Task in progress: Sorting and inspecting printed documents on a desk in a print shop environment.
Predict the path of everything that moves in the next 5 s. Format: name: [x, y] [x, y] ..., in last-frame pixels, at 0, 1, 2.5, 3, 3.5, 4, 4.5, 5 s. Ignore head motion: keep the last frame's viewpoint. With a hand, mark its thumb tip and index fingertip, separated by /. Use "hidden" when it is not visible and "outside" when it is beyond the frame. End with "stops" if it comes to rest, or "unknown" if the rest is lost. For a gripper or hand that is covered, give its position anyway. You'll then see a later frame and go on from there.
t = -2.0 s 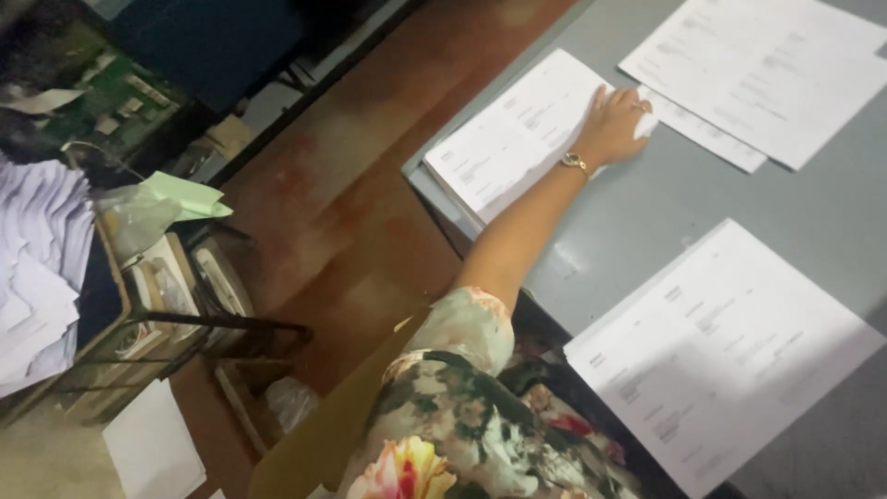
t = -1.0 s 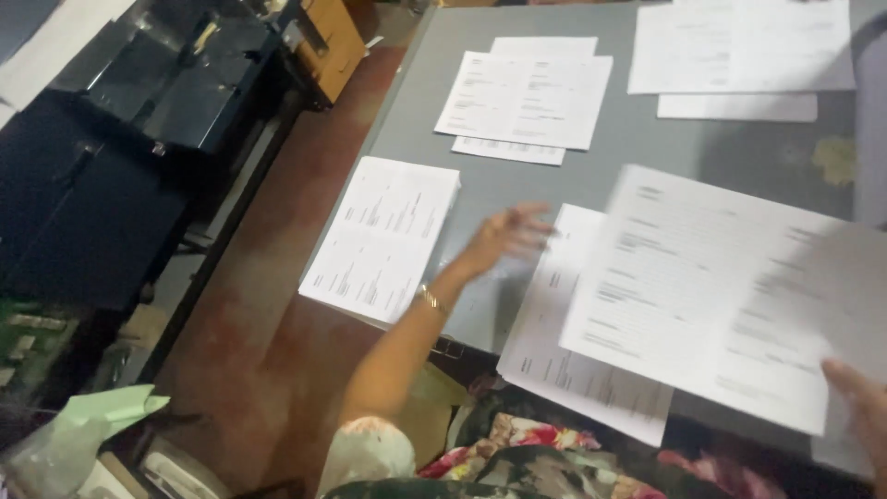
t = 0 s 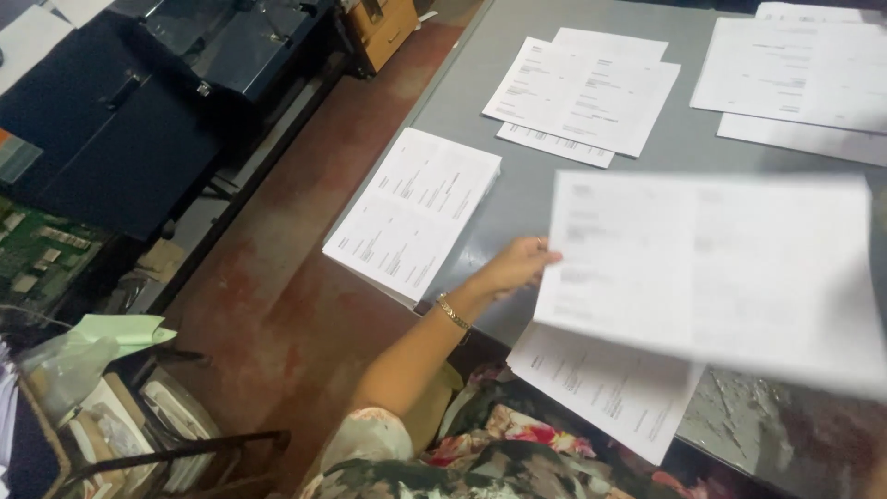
bundle of printed sheets: [707, 270] [594, 74] [592, 103] [592, 103] [592, 103] [592, 103] hidden hidden
bundle of printed sheets: [607, 381] [607, 381] [607, 381] [607, 381] [607, 381] [679, 286] [666, 263] [663, 264]
left hand: [560, 255]/[563, 258] [547, 145]/[549, 141] [537, 143]/[537, 156] [612, 277]/[627, 270] [613, 301]/[626, 301] [613, 301]/[634, 301] [621, 317]/[633, 317] [617, 320]/[626, 314]

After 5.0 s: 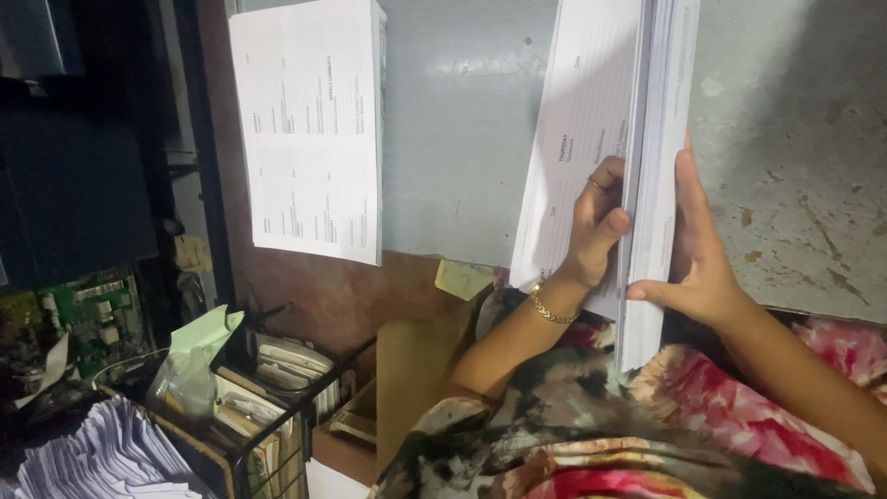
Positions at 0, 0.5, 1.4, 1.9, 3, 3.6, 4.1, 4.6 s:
left hand: [623, 216]/[640, 183] [621, 188]/[601, 125] [631, 207]/[643, 156] [630, 197]/[642, 171] [619, 190]/[622, 154] [635, 211]/[638, 166] [631, 201]/[642, 166] [617, 208]/[642, 161]

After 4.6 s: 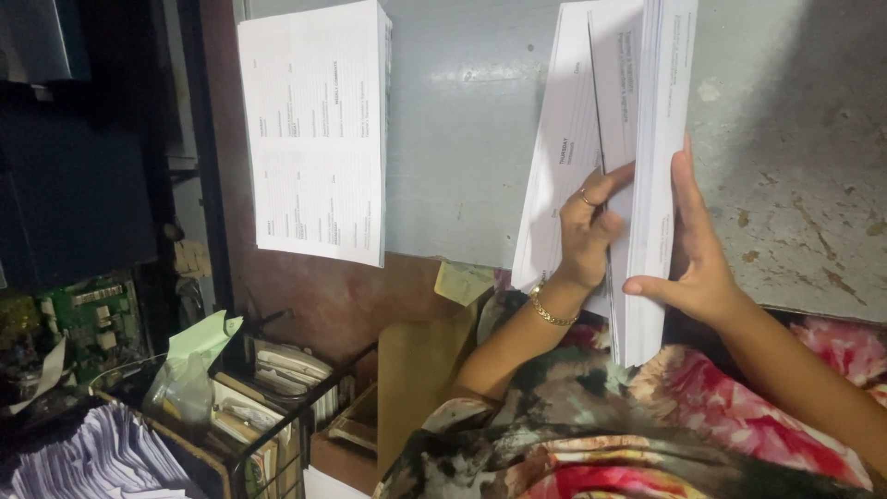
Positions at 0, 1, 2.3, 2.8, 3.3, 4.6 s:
left hand: [616, 209]/[639, 163] [627, 204]/[625, 150] [636, 206]/[635, 157] [628, 197]/[630, 150] [627, 208]/[631, 155] [629, 200]/[626, 146]

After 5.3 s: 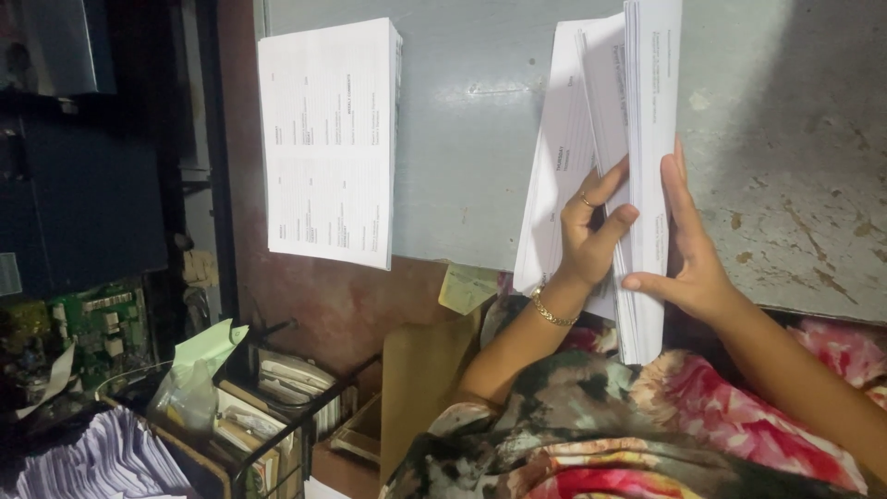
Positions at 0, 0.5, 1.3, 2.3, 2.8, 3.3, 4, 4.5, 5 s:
bundle of printed sheets: [643, 180] [639, 186] [681, 200] outside outside outside outside outside outside
left hand: [634, 204]/[628, 157] [612, 191]/[627, 156] [626, 183]/[602, 127] [713, 294]/[695, 254] outside [855, 235]/[880, 216] [883, 213]/outside [551, 175]/[578, 145] [619, 205]/[628, 165]
right hand: [621, 281]/[670, 159] [613, 277]/[668, 150] [698, 260]/[768, 182] [853, 350]/[885, 307] outside outside outside outside outside

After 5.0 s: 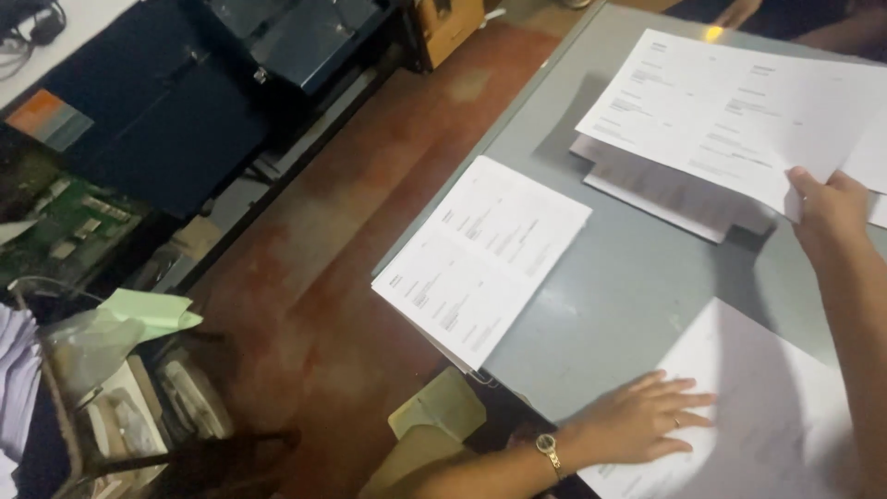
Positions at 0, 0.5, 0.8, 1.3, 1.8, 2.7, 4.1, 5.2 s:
bundle of printed sheets: [728, 122] [692, 138] [689, 142] [690, 143] [690, 143] [698, 144] [704, 157] [704, 157]
left hand: [689, 451]/[709, 424] [682, 442]/[700, 421] [682, 446]/[701, 423] [682, 445]/[701, 424] [681, 446]/[699, 424] [685, 446]/[702, 424] [688, 451]/[710, 434] [484, 322]/[483, 315]
right hand: [791, 168]/[794, 162] [773, 175]/[787, 184] [766, 178]/[780, 181] [764, 178]/[768, 167] [762, 179]/[767, 181] [758, 183]/[763, 184] outside outside/[672, 486]

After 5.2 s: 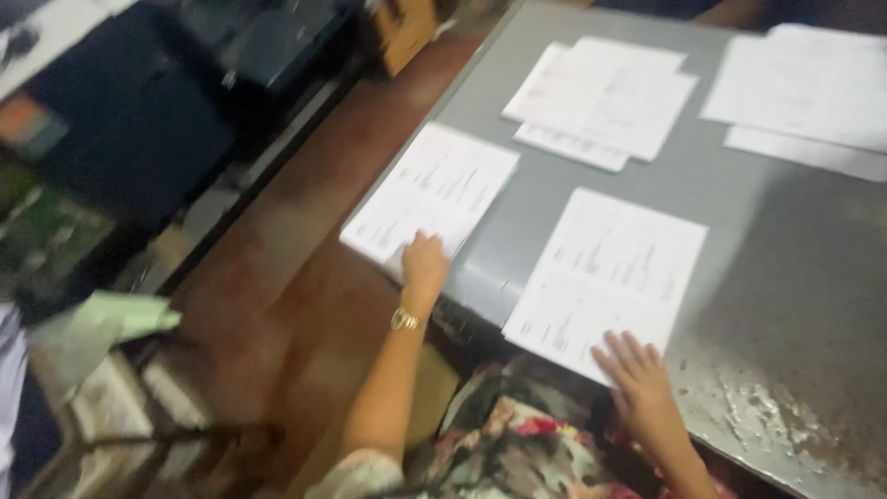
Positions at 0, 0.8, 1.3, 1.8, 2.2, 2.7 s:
left hand: [441, 255]/[440, 250] [437, 246]/[440, 246] [429, 270]/[436, 247] [408, 241]/[395, 238] [440, 274]/[422, 249] [434, 263]/[427, 255]
right hand: [618, 389]/[594, 351] [613, 385]/[592, 350] [607, 384]/[605, 352] [626, 380]/[613, 360] stops

